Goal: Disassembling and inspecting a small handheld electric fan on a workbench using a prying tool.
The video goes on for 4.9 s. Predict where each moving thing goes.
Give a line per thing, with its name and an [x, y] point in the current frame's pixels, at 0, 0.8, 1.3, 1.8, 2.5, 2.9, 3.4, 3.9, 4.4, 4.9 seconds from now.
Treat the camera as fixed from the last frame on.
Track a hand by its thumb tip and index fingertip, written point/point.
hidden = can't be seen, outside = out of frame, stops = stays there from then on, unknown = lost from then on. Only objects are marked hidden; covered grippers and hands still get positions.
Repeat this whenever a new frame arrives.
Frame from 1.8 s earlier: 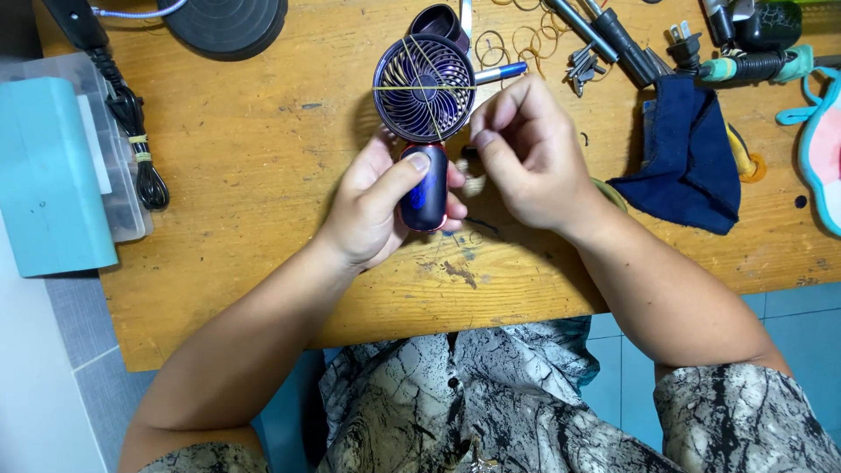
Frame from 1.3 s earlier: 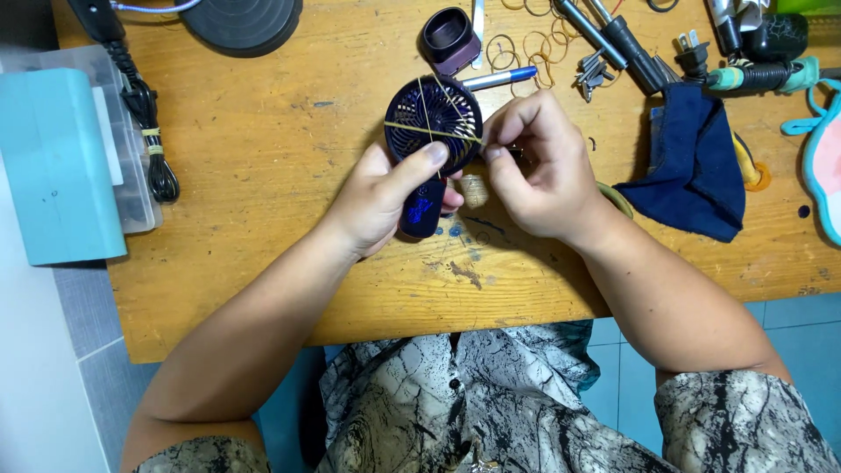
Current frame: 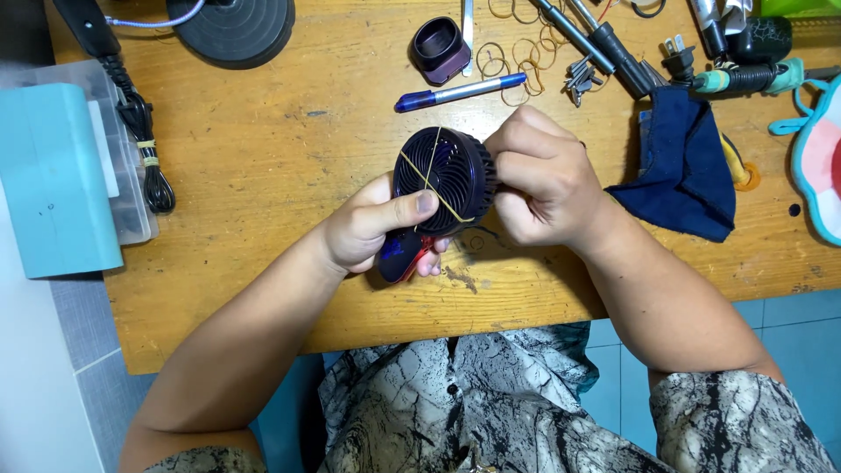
dark purple handheld fan: [431, 204] [439, 187] [430, 172] [392, 137] [410, 138] [425, 146] [442, 151] [450, 160] [453, 166] [451, 155]
yellow rubber band: [432, 158] [456, 141] [457, 138] hidden hidden hidden hidden hidden hidden hidden
yellow rubber band: [432, 189] [445, 172] [435, 151] [390, 110] [409, 113] [429, 123] [439, 127] [451, 152] [458, 151] [461, 147]
left hand: [435, 203]/[452, 216] [456, 187]/[455, 172] [436, 159]/[442, 156] [390, 114]/[418, 140] [375, 127]/[431, 140] [413, 156]/[420, 125] [453, 177]/[444, 128] [463, 195]/[443, 133] [462, 198]/[446, 138] [456, 194]/[437, 119]
right hand: [505, 176]/[501, 190] [491, 198]/[452, 97] [475, 200]/[456, 91] [436, 248]/[413, 151] [543, 64]/[544, 64] [561, 62]/[568, 26] [468, 145]/[462, 119] [473, 148]/[468, 141] [479, 153]/[482, 147] [483, 161]/[484, 159]

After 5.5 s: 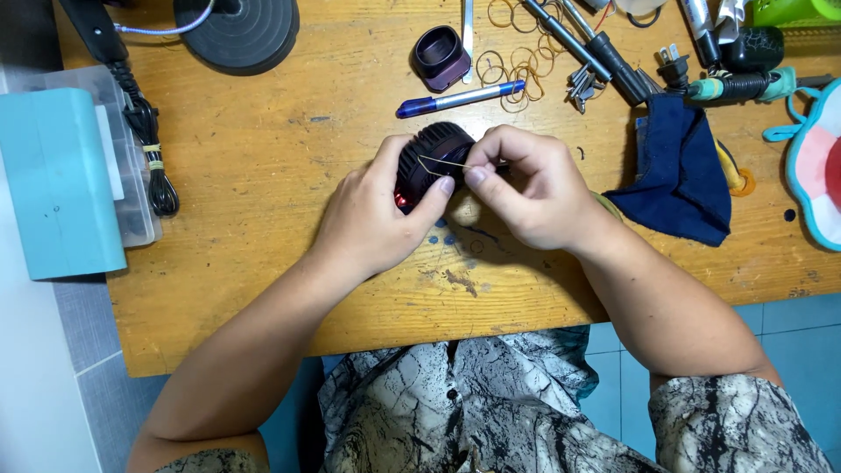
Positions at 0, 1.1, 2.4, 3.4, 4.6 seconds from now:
dark purple handheld fan: [428, 168] [419, 208] [440, 197] [433, 163] [417, 117]
yellow rubber band: [443, 163] [416, 207] [455, 169] hidden hidden
left hand: [446, 187]/[426, 149] [414, 202]/[450, 205] [440, 186]/[456, 181] [406, 151]/[447, 143] [435, 169]/[415, 105]
right hand: [472, 172]/[474, 178] [472, 196]/[467, 187] [514, 178]/[513, 192] [555, 76]/[563, 28] [446, 199]/[437, 135]

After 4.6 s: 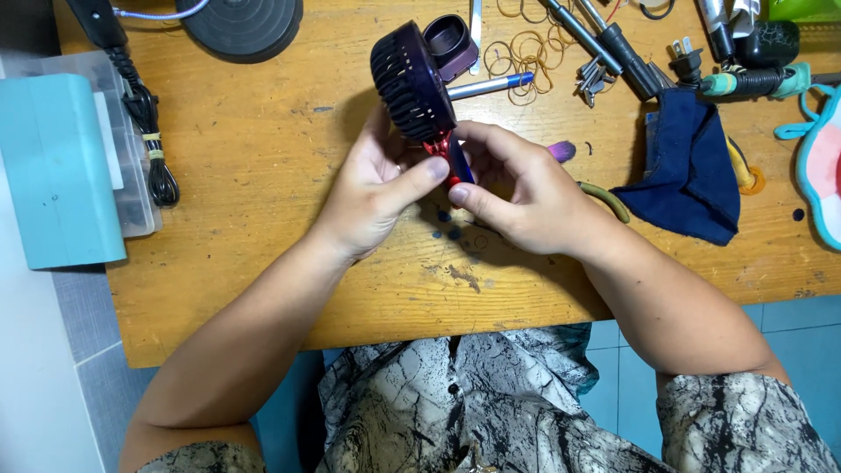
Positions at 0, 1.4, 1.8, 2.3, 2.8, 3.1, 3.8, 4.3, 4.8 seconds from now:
dark purple handheld fan: [424, 108] [483, 192] [412, 153] [398, 151] [411, 179] [399, 180] [397, 141] [395, 121] [387, 114]
left hand: [442, 162]/[423, 95] [474, 231]/[472, 205] [404, 139]/[430, 170] [372, 127]/[432, 144] [400, 161]/[445, 154] [396, 172]/[425, 161] [398, 118]/[429, 132] [381, 123]/[429, 118] [368, 120]/[416, 102]
right hand: [453, 193]/[445, 127] [505, 193]/[487, 141] [590, 56]/[592, 51] [506, 137]/[509, 89] [482, 146]/[490, 102] [482, 148]/[484, 111] [536, 90]/[526, 62] [521, 166]/[517, 141] [538, 138]/[542, 110]

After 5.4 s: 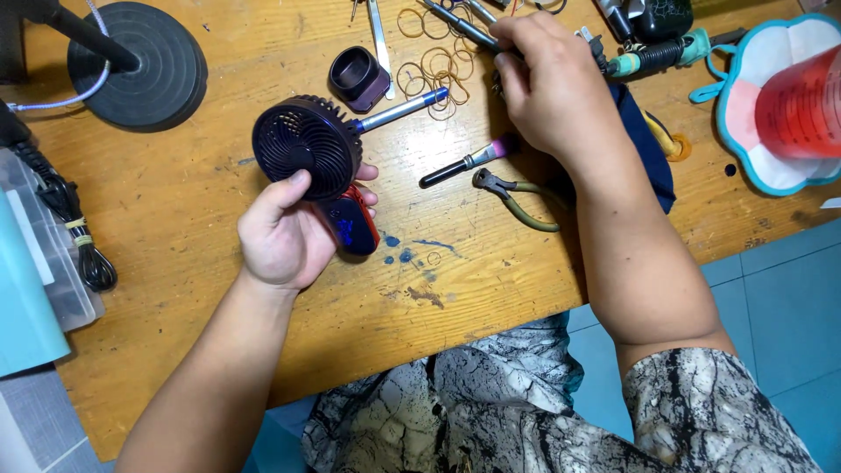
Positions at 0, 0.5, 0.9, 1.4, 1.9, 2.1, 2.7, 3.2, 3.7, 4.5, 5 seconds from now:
dark purple handheld fan: [319, 168] [337, 171] [333, 170] [331, 172] [264, 156] [278, 161] [297, 167] [296, 172] [298, 172] [296, 165] [288, 144]
slim dark precision screwdriver: [467, 29] [468, 32] [539, 27] [504, 68] [405, 218] [385, 232] hidden hidden hidden hidden hidden
cluster of metal screwdriver bits: [507, 83] [507, 83] [507, 83] [505, 90] [422, 198] [386, 244] [383, 241] [383, 241] [379, 246] hidden hidden
left hand: [305, 176]/[346, 148] [326, 173]/[370, 160] [321, 177]/[366, 160] [319, 181]/[360, 163] [235, 155]/[285, 124] [239, 151]/[287, 129] [250, 151]/[302, 131] [256, 151]/[303, 135] [259, 151]/[307, 136] [258, 147]/[307, 131] [269, 140]/[311, 129]
right hand: [502, 54]/[498, 31] [495, 49]/[488, 27] [548, 42]/[548, 36] [494, 101]/[516, 75] [410, 222]/[385, 192] [402, 251]/[372, 219] [406, 216]/[404, 214] [390, 260]/[377, 220] [395, 233]/[368, 223] [369, 250]/[366, 233] [382, 228]/[380, 220]

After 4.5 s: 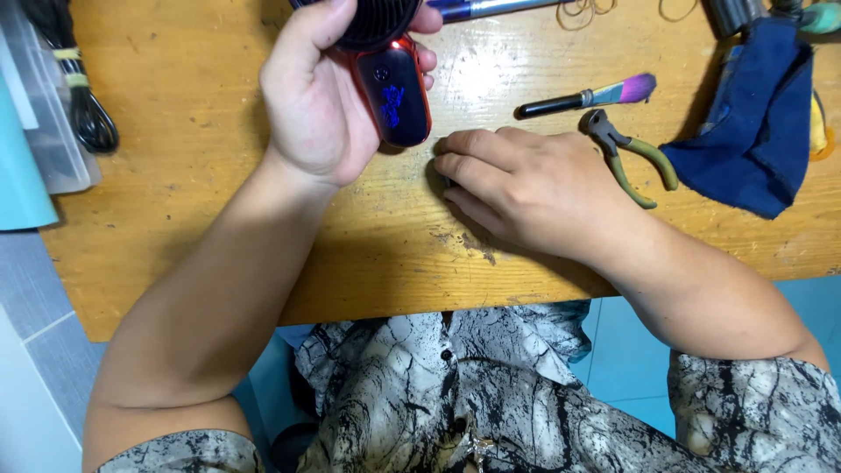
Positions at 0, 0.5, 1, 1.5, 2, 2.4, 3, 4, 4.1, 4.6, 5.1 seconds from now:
dark purple handheld fan: [381, 46] [374, 12] [421, 106] [439, 81] [459, 52] [482, 88] [478, 79] outside outside outside outside
slim dark precision screwdriver: hidden hidden [560, 139] [587, 141] [599, 141] [592, 194] [555, 169] [488, 68] [484, 67] [479, 56] [486, 60]
single flat screwdriver bit: hidden hidden [526, 122] [519, 97] [527, 96] hidden hidden [599, 61] [593, 64] [566, 49] [607, 46]
left hand: [341, 3]/outside outside [424, 107]/[467, 84] [454, 108]/[449, 58] [461, 107]/outside [518, 189]/[527, 136] [509, 173]/[512, 151] [428, 81]/[428, 69] [425, 77]/[423, 60] [415, 73]/[410, 59] [436, 80]/[431, 58]
right hand: [439, 183]/[441, 161] [461, 160]/[463, 148] [552, 112]/[528, 115] [529, 102]/[514, 84] [545, 95]/[523, 70] [650, 123]/[663, 102] [665, 139]/[676, 137] [626, 62]/[616, 52] [614, 63]/[604, 52] [578, 62]/[562, 39] [563, 74]/outside

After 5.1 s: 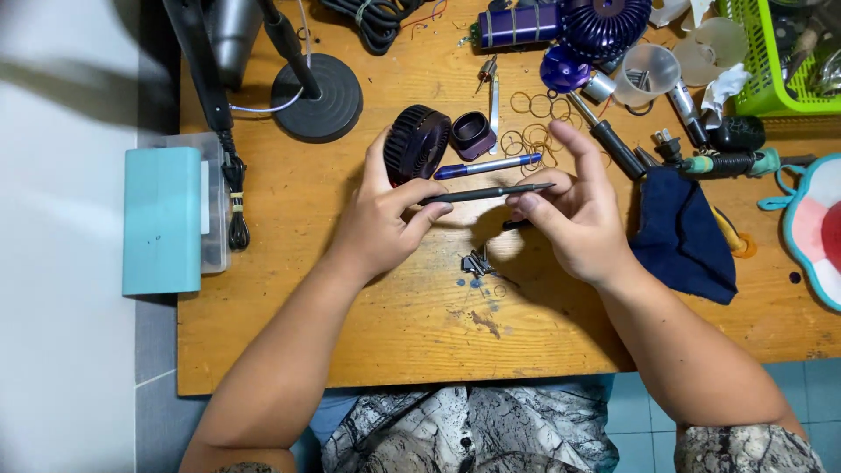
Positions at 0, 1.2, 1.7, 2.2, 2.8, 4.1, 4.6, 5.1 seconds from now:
dark purple handheld fan: [415, 150] [418, 177] [411, 169] [422, 173] [422, 173] [426, 178] [424, 179] [434, 183]
slim dark precision screwdriver: [473, 194] hidden [509, 192] [481, 238] [478, 231] [479, 230] [476, 236] [500, 240]
cluster of metal screwdriver bits: [477, 263] [559, 175] [564, 169] stops
single flat screwdriver bit: [541, 185] hidden hidden [444, 229] [443, 221] [448, 222] [448, 223] [453, 228]
left hand: [444, 206]/[441, 194] [403, 173]/[419, 156] [387, 162]/[437, 162] [394, 170]/[445, 203] [394, 170]/[441, 198] [403, 174]/[432, 190] [407, 181]/[426, 193] [413, 181]/[439, 195]
right hand: [521, 201]/[545, 133] [549, 190]/[563, 167] [521, 213]/[507, 176] [505, 249]/[485, 226] [496, 239]/[485, 221] [496, 238]/[485, 220] [497, 244]/[481, 225] [494, 249]/[496, 222]

